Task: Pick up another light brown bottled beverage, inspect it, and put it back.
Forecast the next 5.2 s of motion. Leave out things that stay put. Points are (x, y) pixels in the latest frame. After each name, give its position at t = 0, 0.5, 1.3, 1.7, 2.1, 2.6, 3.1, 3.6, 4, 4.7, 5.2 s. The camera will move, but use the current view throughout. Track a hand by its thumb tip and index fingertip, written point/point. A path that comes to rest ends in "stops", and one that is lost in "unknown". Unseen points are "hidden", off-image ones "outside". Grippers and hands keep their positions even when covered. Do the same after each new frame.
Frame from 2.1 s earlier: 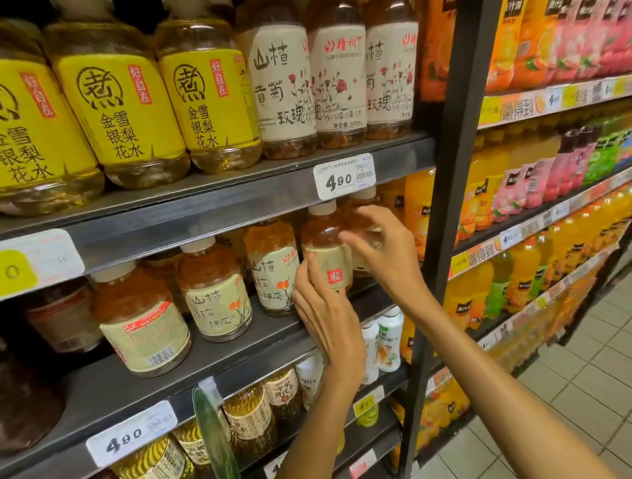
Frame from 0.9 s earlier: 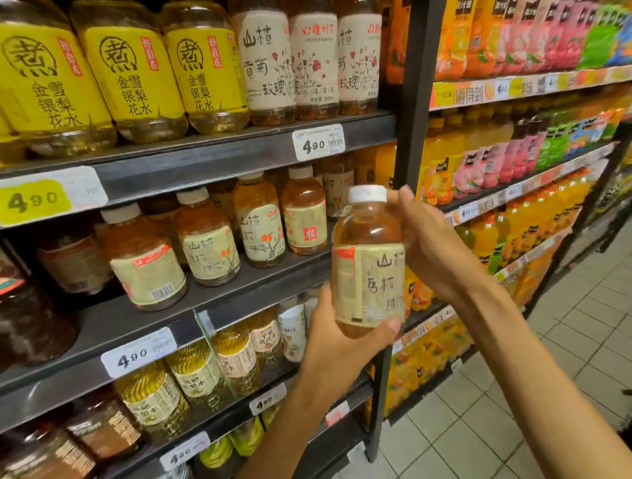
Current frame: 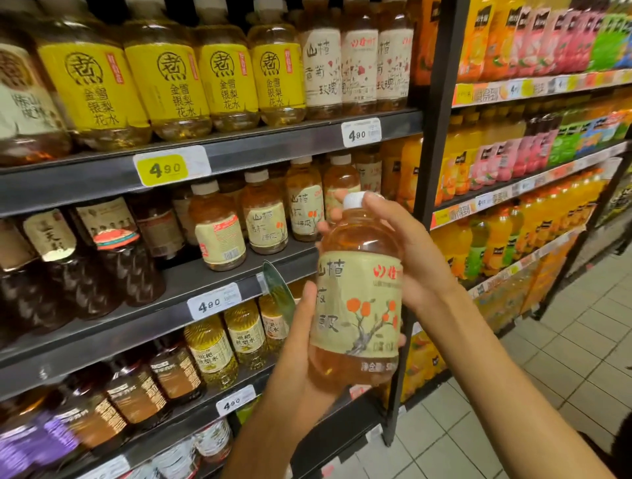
light brown drink bottle with white cap and pale green label: (357, 294) (373, 281) (419, 260) (410, 252) (402, 245) (407, 244) (388, 257) (395, 256) (387, 268) (381, 262) (387, 259)
left hand: (322, 280)/(375, 286) (350, 267)/(401, 279) (381, 249)/(463, 271) unknown
right hand: (360, 201)/(331, 198) (371, 172)/(337, 188) (406, 177)/(390, 187) unknown

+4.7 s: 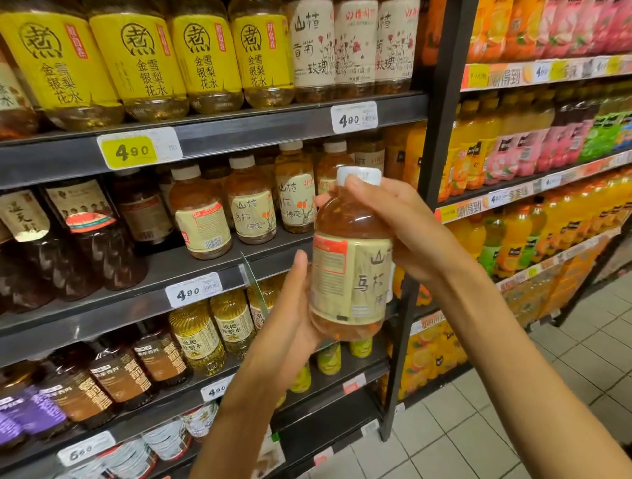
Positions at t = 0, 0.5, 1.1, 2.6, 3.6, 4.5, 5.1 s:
light brown drink bottle with white cap and pale green label: (352, 262) (357, 259) (371, 265) (373, 264) (362, 246) (379, 242) (382, 263)
left hand: (304, 252)/(350, 248) (323, 248)/(385, 263) (351, 263)/(391, 262) (330, 240)/(371, 246) (385, 299)/(346, 222) (408, 301)/(355, 218) (370, 270)/(372, 255)
right hand: (344, 181)/(323, 198) (361, 155)/(326, 179) (374, 162)/(340, 183) (359, 194)/(341, 209) (371, 241)/(348, 184) (383, 157)/(369, 175) (381, 152)/(358, 169)

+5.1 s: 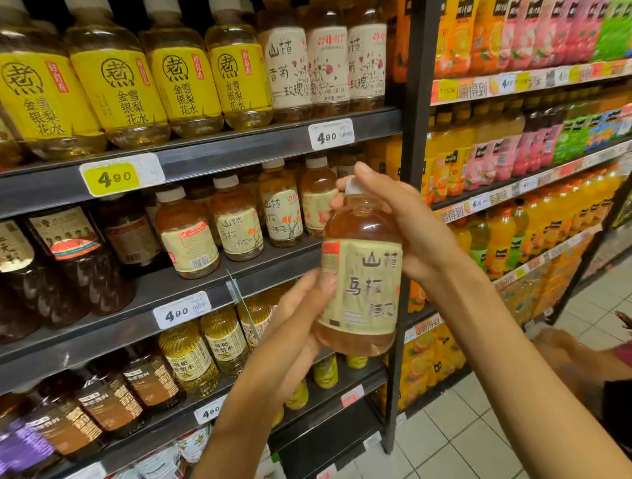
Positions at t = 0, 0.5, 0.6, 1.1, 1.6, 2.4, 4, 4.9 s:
light brown drink bottle with white cap and pale green label: (359, 274) (355, 287) (356, 283) (353, 274) (358, 277) (341, 284) (345, 290) (344, 272)
left hand: (346, 281)/(353, 266) (317, 263)/(365, 267) (315, 263)/(360, 263) (320, 262)/(385, 277) (339, 280)/(369, 281) (312, 264)/(365, 285) (361, 329)/(349, 266) (356, 299)/(347, 274)
right hand: (351, 169)/(332, 185) (351, 177)/(322, 199) (353, 174)/(328, 196) (351, 191)/(313, 212) (348, 185)/(328, 205) (335, 228)/(319, 239) (333, 322)/(312, 265) (332, 204)/(338, 198)

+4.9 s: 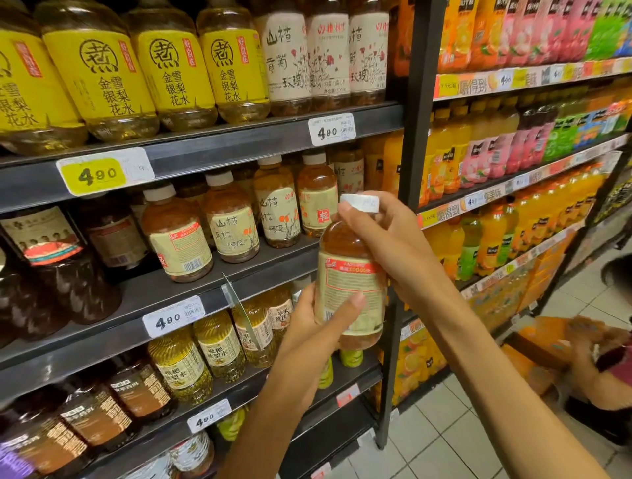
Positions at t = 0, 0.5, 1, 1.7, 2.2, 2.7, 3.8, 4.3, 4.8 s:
light brown drink bottle with white cap and pale green label: (353, 277) (350, 277) (344, 272) (346, 267) (341, 281) (359, 282) (367, 187) (359, 187) (357, 186)
left hand: (368, 306)/(353, 277) (311, 270)/(350, 274) (316, 269)/(361, 273) (359, 324)/(321, 247) (348, 322)/(338, 291) (363, 314)/(355, 292) (370, 217)/(343, 192) (365, 224)/(340, 203) (345, 202)/(302, 194)
right hand: (340, 205)/(344, 198) (347, 181)/(322, 201) (341, 178)/(315, 199) (366, 195)/(329, 178) (357, 225)/(337, 201) (344, 242)/(357, 229) (356, 184)/(371, 154) (351, 183)/(364, 159) (353, 180)/(358, 164)

